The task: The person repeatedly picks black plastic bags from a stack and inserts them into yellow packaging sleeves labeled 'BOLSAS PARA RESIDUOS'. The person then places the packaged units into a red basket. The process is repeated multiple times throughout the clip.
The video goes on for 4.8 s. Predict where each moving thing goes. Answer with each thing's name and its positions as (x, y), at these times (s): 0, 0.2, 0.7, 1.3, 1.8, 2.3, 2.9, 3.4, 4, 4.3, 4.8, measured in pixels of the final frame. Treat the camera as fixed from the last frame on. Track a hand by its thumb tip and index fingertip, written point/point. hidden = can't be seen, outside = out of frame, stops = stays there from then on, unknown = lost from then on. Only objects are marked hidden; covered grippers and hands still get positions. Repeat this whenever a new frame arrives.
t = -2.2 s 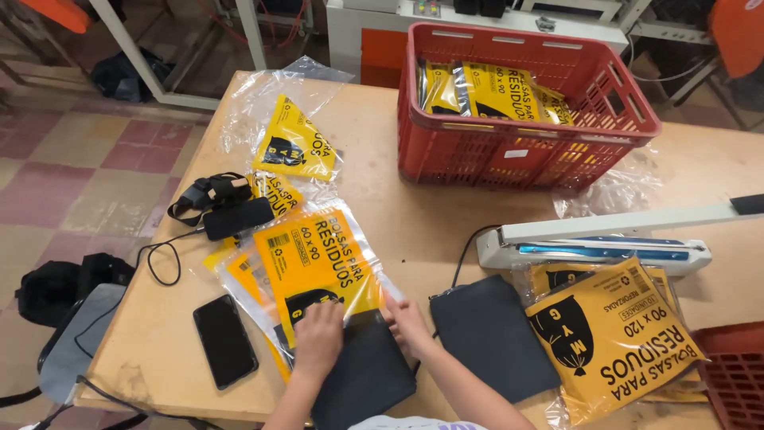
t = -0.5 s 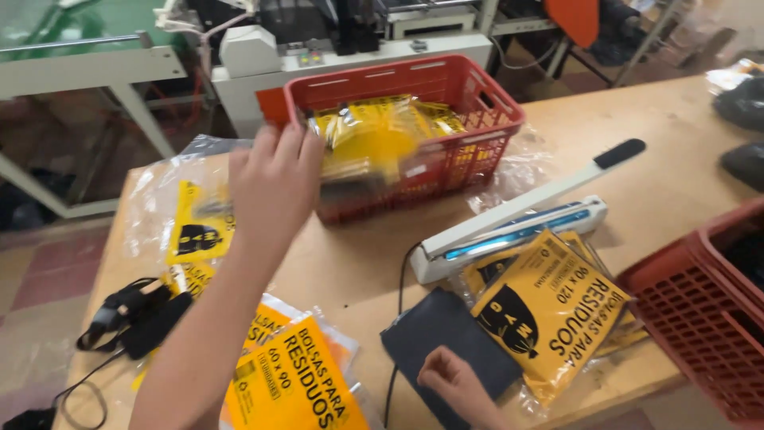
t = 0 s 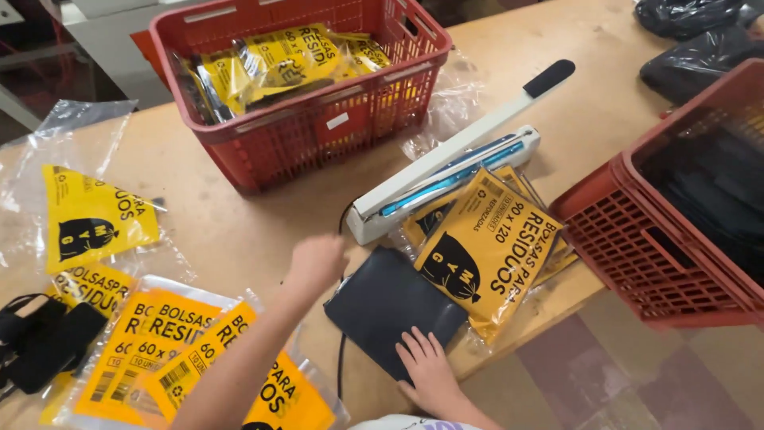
folded black plastic bag: (392, 311) (397, 318) (398, 342) (338, 368) (378, 360) (394, 356) (340, 378) (306, 411) (292, 413) (288, 403) (278, 400)
yellow 60x90 packaging sleeve: (245, 382) (245, 382) (245, 382) (245, 382) (242, 403) (204, 345) (196, 343) (197, 343) (213, 338) (219, 330) (272, 373)
left hand: (344, 258)/(333, 260) (347, 296)/(335, 292) (372, 348)/(358, 352) (306, 397)/(300, 402) (281, 426)/(277, 405) (256, 356)/(248, 350) (248, 369)/(243, 378) (253, 349)/(248, 352) (256, 365)/(253, 365) (217, 421)/(212, 416) outside
right hand: (399, 383)/(397, 345) (412, 392)/(409, 359) (410, 318)/(425, 266) (391, 344)/(365, 332) (388, 324)/(377, 306) (412, 335)/(407, 311) (364, 353)/(359, 331) (321, 380)/(311, 353) (276, 340)/(288, 323) (292, 324)/(294, 323) (338, 377)/(355, 385)

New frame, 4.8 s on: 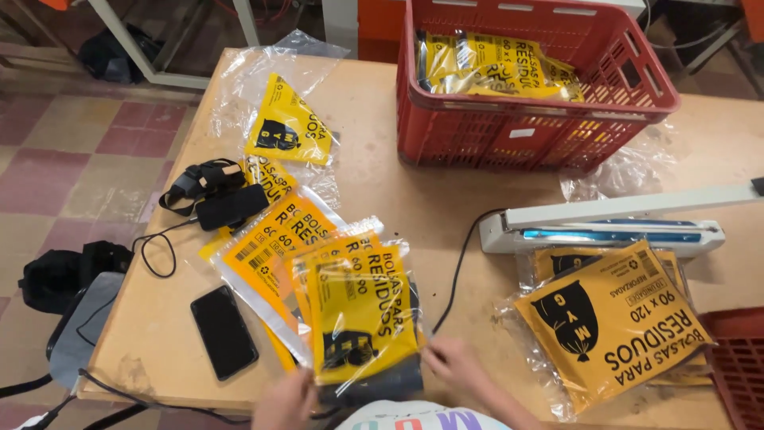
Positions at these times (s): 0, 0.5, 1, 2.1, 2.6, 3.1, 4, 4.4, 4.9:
folded black plastic bag: (366, 340) (365, 265) (349, 301) (406, 262) hidden hidden hidden hidden hidden
yellow 60x90 packaging sleeve: (362, 317) (359, 248) (353, 299) (394, 263) hidden hidden (471, 63) stops
left hand: (316, 385)/(313, 388) (342, 249)/(336, 242) (386, 381)/(374, 338) (382, 213)/(384, 213) (452, 81)/(453, 79) (447, 100)/(442, 83) (504, 215)/(517, 191) outside outside
right hand: (424, 352)/(436, 367) (439, 236)/(417, 258) (415, 287)/(381, 305) (454, 292)/(449, 278) unknown

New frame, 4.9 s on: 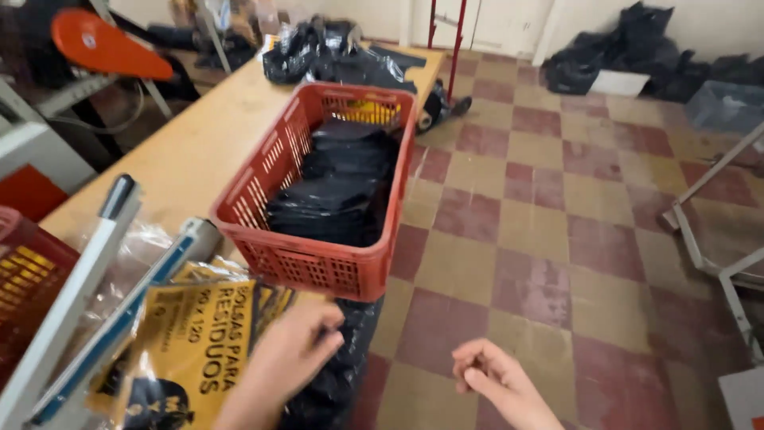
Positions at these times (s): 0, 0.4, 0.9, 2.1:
stack of folded black bags: (325, 209) (325, 209) (335, 234) (337, 248)
left hand: (336, 338)/(336, 322) (316, 192)/(298, 194) (288, 219)/(279, 224) (290, 215)/(282, 225)
right hand: (468, 371)/(457, 365) (430, 224)/(424, 226) (339, 178)/(342, 180) (324, 195)/(326, 205)

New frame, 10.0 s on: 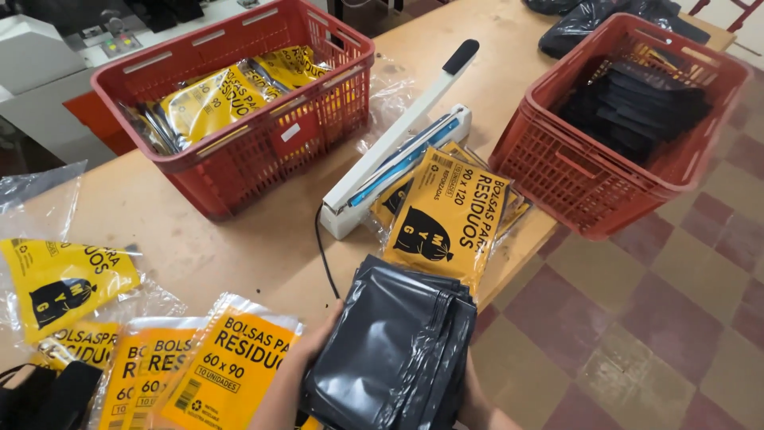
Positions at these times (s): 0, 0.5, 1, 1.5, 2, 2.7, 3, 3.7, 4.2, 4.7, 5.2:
stack of folded black bags: (392, 346) (384, 335) (378, 291) (374, 293) (395, 290) (392, 286) stops
folded black plastic bag: hidden hidden hidden hidden (400, 287) (404, 273) (412, 279) (373, 362) (341, 422) outside outside
yellow 60x90 packaging sleeve: (233, 376) (233, 376) (233, 376) (233, 376) (233, 376) (233, 376) (233, 376) (235, 394) (195, 380) (193, 376) (205, 379)

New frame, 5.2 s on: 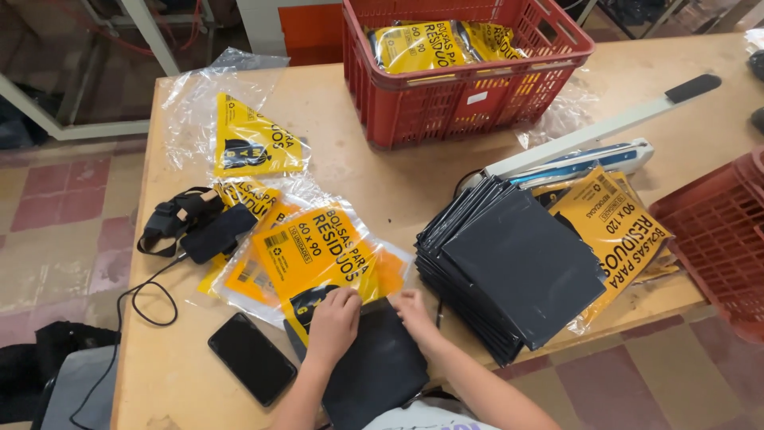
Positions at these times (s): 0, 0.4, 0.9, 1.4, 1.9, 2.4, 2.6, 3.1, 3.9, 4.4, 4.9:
folded black plastic bag: (370, 362) (365, 352) (350, 316) (371, 259) (448, 19) hidden hidden hidden hidden hidden hidden
yellow 60x90 packaging sleeve: (320, 269) (323, 277) (346, 293) (363, 251) (395, 24) (426, 51) stops
folded black plastic bag: (525, 265) (525, 265) (525, 265) (525, 265) (525, 265) (525, 265) (528, 261) (520, 258) (511, 267) (513, 242) (461, 316)
yellow 60x90 packaging sleeve: hidden hidden hidden (357, 303) (357, 303) (357, 303) (357, 303) (357, 303) (357, 303) (357, 303) (339, 273)
left hand: (354, 306)/(357, 302) (306, 361)/(307, 354) (297, 352)/(293, 350) (328, 284)/(330, 260) outside (473, 229)/(454, 226) (481, 232)/(459, 229) (499, 237)/(500, 229) (451, 258)/(437, 261) (506, 268)/(506, 259) (372, 309)/(356, 274)
right hand: (399, 302)/(399, 296) (400, 300)/(404, 309) (408, 298)/(408, 309) (400, 264)/(394, 281) (509, 307)/(504, 308) (495, 326)/(489, 287) (494, 317)/(486, 282) (553, 251)/(579, 216) (521, 241)/(521, 226) (542, 269)/(546, 244) (509, 310)/(500, 295)

